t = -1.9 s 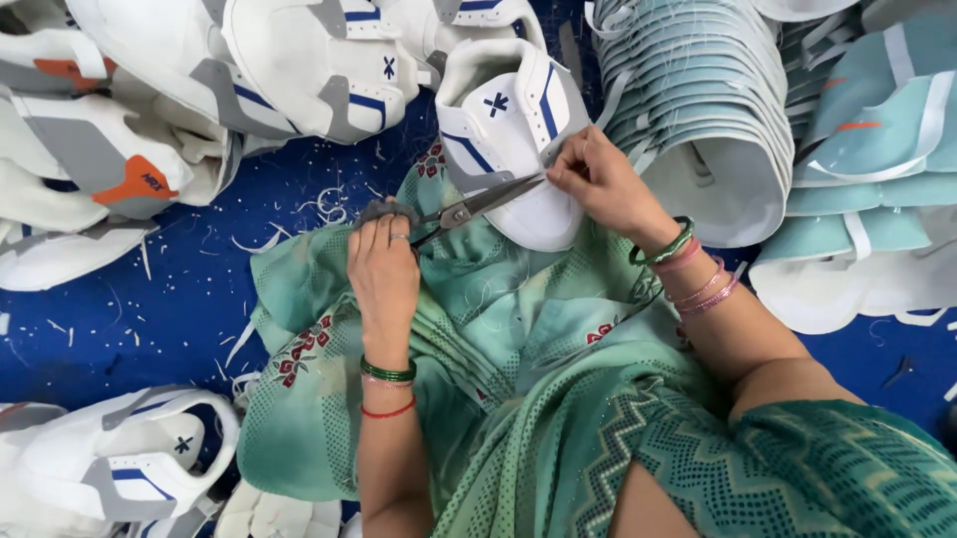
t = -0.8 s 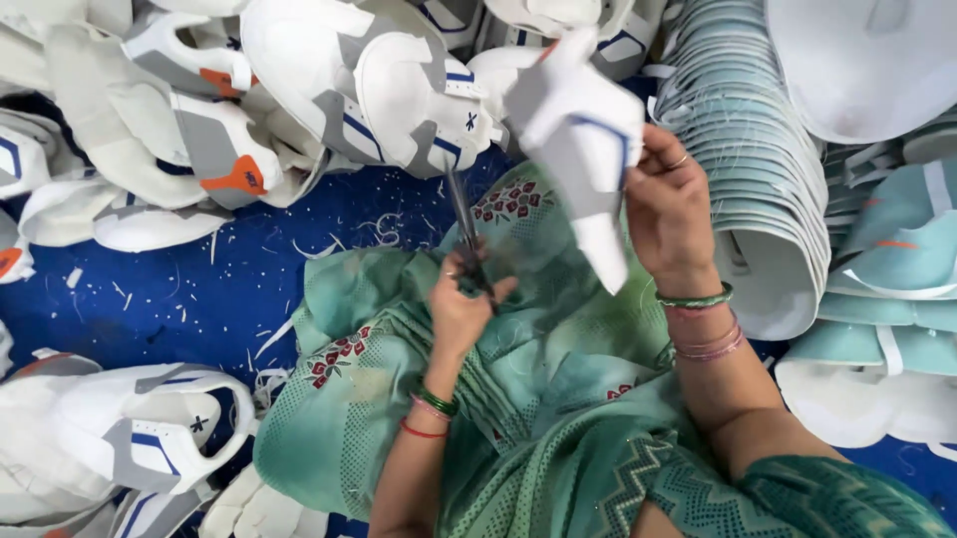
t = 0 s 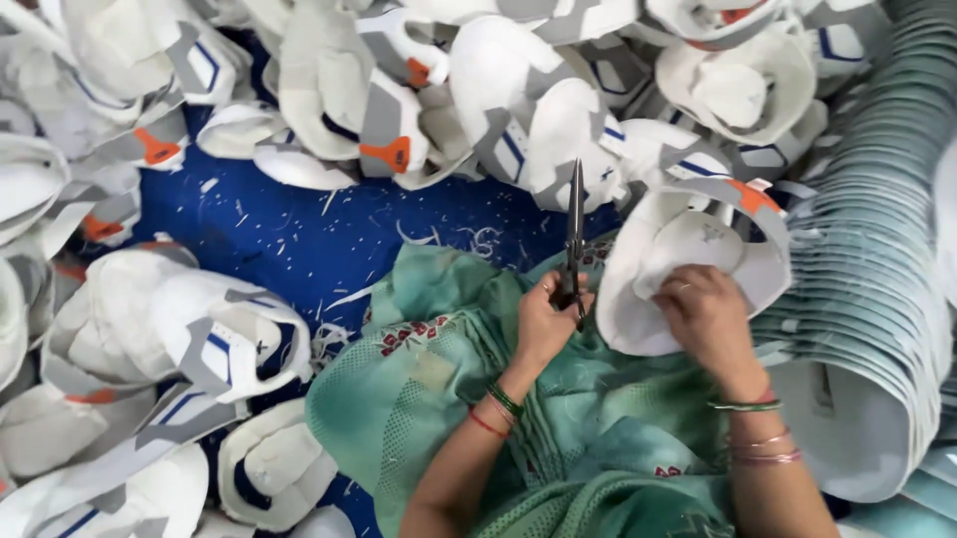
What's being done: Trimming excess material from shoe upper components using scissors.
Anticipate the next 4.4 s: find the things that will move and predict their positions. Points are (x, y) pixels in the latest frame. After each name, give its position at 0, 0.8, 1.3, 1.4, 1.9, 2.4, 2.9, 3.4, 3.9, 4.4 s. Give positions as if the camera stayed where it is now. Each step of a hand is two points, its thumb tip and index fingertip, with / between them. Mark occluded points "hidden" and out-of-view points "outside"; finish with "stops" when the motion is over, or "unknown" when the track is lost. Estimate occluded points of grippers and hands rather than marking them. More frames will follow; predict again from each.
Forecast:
large metal scissors: (574, 247) (575, 290) (570, 283) (577, 289) (575, 290) (580, 296) (577, 292) (575, 295) (573, 296) (580, 321)
white shoe upper with blue stripes: (691, 262) (694, 263) (698, 255) (699, 255) (696, 253) (691, 256) (689, 255) (693, 255) (690, 251) (679, 245)
left hand: (593, 293)/(579, 283) (523, 300)/(534, 272) (525, 303)/(530, 279) (525, 306)/(533, 279) (526, 309)/(533, 283) (528, 302)/(538, 280) (527, 293)/(538, 277) (525, 298)/(535, 280) (519, 313)/(529, 287) (537, 354)/(537, 330)
right hand: (661, 299)/(663, 291) (687, 269)/(694, 272) (682, 296)/(680, 289) (690, 286)/(685, 276) (685, 288)/(681, 280) (685, 266)/(688, 267) (684, 267)/(687, 268) (681, 270)/(684, 270) (679, 265)/(682, 265) (673, 261)/(675, 262)

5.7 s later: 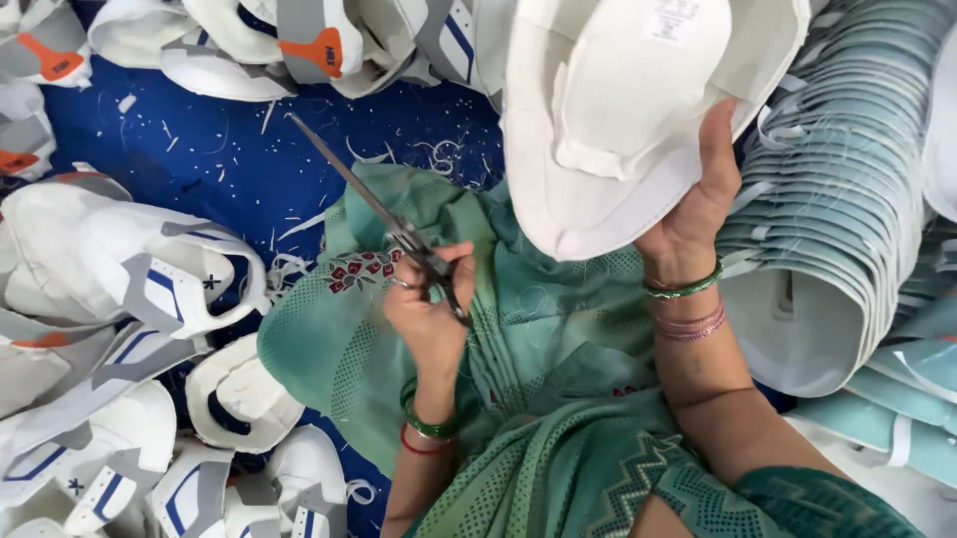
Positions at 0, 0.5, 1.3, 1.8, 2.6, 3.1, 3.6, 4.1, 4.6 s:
large metal scissors: (404, 236) (560, 260) (492, 273) (472, 267) (346, 217) (339, 238) (337, 243) (317, 214) (300, 189)
white shoe upper with blue stripes: (636, 97) (604, 93) (655, 117) (657, 125) (516, 223) (507, 221) (496, 224) hidden hidden
left hand: (471, 257)/(454, 253) (562, 309)/(549, 298) (478, 322)/(469, 303) (487, 322)/(476, 293) (434, 265)/(426, 240) (428, 270)/(413, 255) (430, 274)/(412, 259) (165, 362)/(156, 338) (376, 210)/(358, 200)
right hand: (719, 110)/(660, 66) (685, 135)/(643, 95) (749, 132)/(698, 86) (759, 124)/(642, 100) (616, 177)/(585, 154) (571, 200)/(573, 154) (594, 171)/(573, 173) (646, 411)/(632, 397) (534, 124)/(561, 84)

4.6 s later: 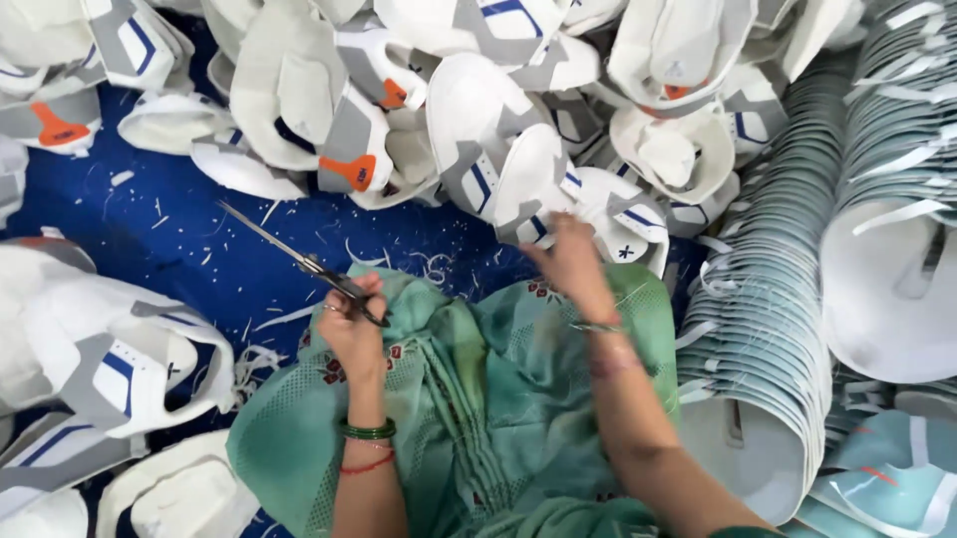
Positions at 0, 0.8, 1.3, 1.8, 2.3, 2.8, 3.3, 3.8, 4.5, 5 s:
large metal scissors: (309, 265) (506, 291) (500, 243) (498, 300) (504, 311) (506, 330) (519, 334) (506, 321) (537, 341) (478, 296)
white shoe upper with blue stripes: (535, 182) (685, 211) (732, 224) (616, 295) (622, 287) (625, 283) (621, 288) (622, 282) (609, 295) (614, 288)
left hand: (376, 294)/(361, 282) (504, 372)/(512, 339) (503, 314)/(504, 296) (510, 368)/(510, 341) (482, 349)/(474, 320) (458, 344)/(468, 316) (472, 346)/(481, 319) (466, 342)/(470, 319) (486, 352)/(498, 326) (467, 340)/(464, 314)
right hand: (526, 241)/(550, 215) (701, 282)/(672, 263) (755, 302)/(724, 284) (597, 330)/(599, 308) (609, 327)/(609, 316) (634, 342)/(628, 325) (618, 326)/(622, 322) (664, 330)/(667, 311) (642, 314)/(640, 317) (694, 302)/(728, 288)

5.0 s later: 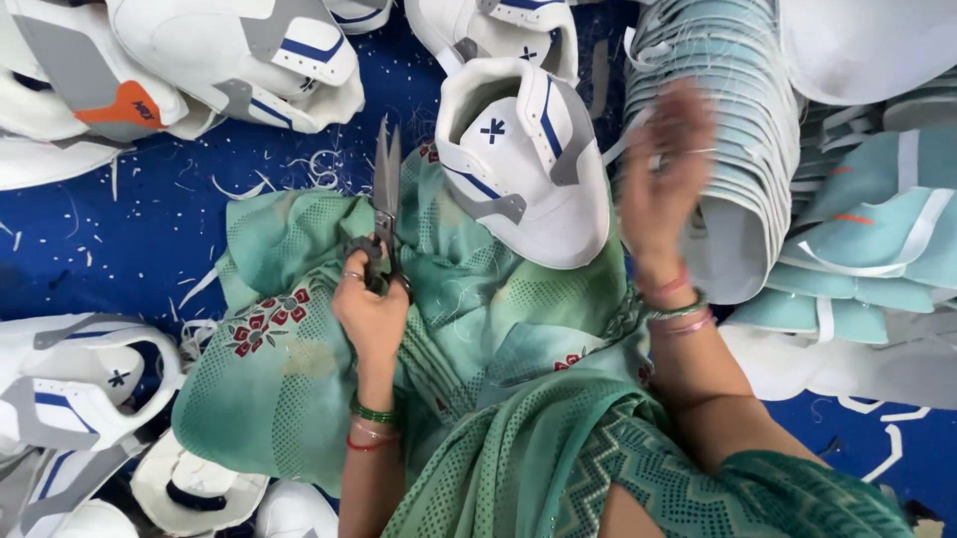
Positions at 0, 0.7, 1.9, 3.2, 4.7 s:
large metal scissors: (384, 221) (437, 182) (431, 222) (466, 233) (272, 260)
white shoe upper with blue stripes: (523, 158) (561, 136) (551, 132) (550, 131) (401, 171)
left hand: (393, 273)/(377, 249) (486, 225)/(465, 216) (386, 266)/(378, 235) (430, 278)/(415, 242) (384, 243)/(364, 242)
right hand: (626, 139)/(664, 104) (640, 135)/(644, 96) (532, 149)/(540, 150) (566, 106)/(569, 109) (600, 143)/(587, 111)

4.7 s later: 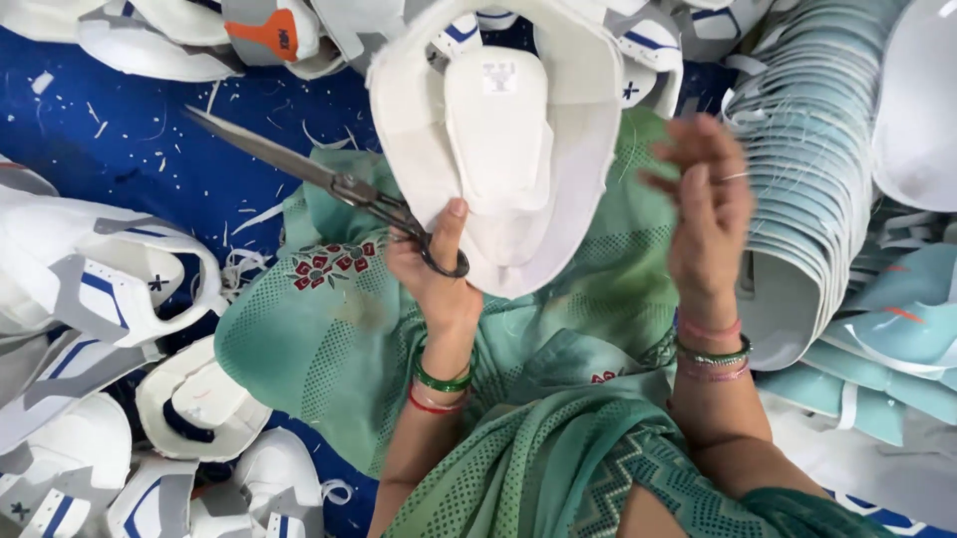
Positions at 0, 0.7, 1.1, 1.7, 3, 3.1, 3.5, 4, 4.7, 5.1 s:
large metal scissors: (353, 190) (431, 261) (500, 299) (429, 275) (390, 210) (368, 188) (264, 206) (313, 219) (374, 234) (441, 115)
white shoe upper with blue stripes: (496, 142) (627, 127) (639, 132) (642, 112) (614, 76) (540, 275) (473, 221) outside hidden hidden
white shoe upper with blue stripes: (381, 22) (381, 22) (381, 22) (381, 22) (381, 22) (381, 22) (381, 22) (381, 22) (516, 44) outside
left hand: (462, 205)/(440, 199) (474, 300)/(445, 262) (481, 335)/(481, 302) (457, 321)/(447, 292) (424, 274)/(444, 248) (396, 244)/(431, 221) (381, 238)/(358, 221) (228, 328)/(201, 305) (424, 300)/(413, 252) (430, 203)/(437, 178)
right hand: (696, 166)/(686, 136) (704, 140)/(638, 80) (686, 160)/(648, 79) (715, 169)/(662, 100) (635, 176)/(625, 129) (586, 197)/(579, 142) (563, 192)/(539, 162) (510, 183)/(501, 158) (555, 109)/(556, 71) (647, 118)/(619, 77)

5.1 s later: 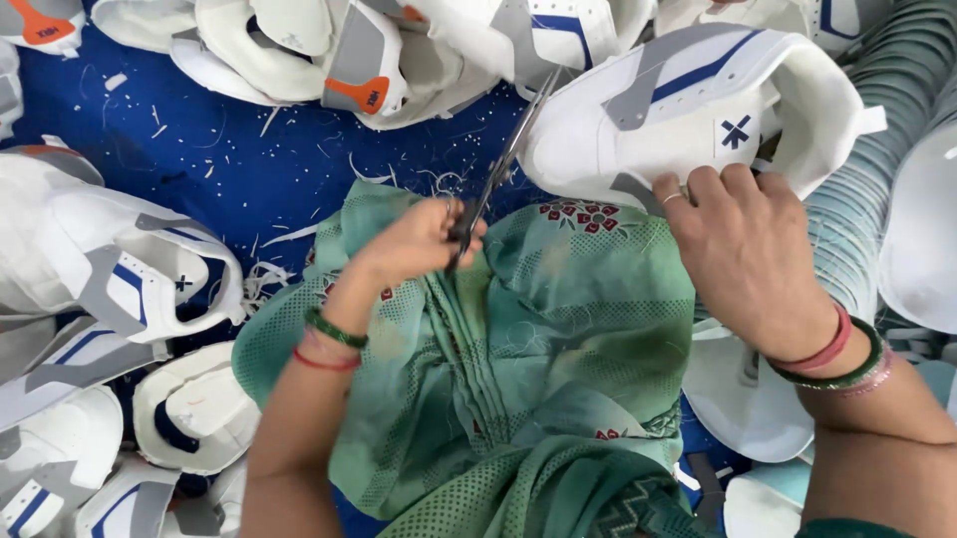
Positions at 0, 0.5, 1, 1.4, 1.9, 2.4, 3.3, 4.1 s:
large metal scissors: (490, 182) (506, 215) (519, 247) (531, 183) (518, 259) (529, 274) (536, 277) (514, 251)
white shoe upper with blue stripes: (688, 120) (761, 128) (768, 149) (727, 230) (636, 253) (636, 238) stops
left hand: (468, 258)/(477, 236) (489, 285)/(499, 261) (498, 317)/(506, 290) (524, 270)/(522, 251) (514, 323)/(513, 287) (476, 295)/(483, 264) (482, 292)/(493, 264) (511, 286)/(503, 273)
right hand: (688, 219)/(665, 181) (783, 232)/(754, 205) (780, 259)/(750, 226) (773, 311)/(748, 282) (675, 280)/(659, 257) (650, 269)/(650, 256) (739, 257)/(755, 252) (726, 261)/(774, 247)

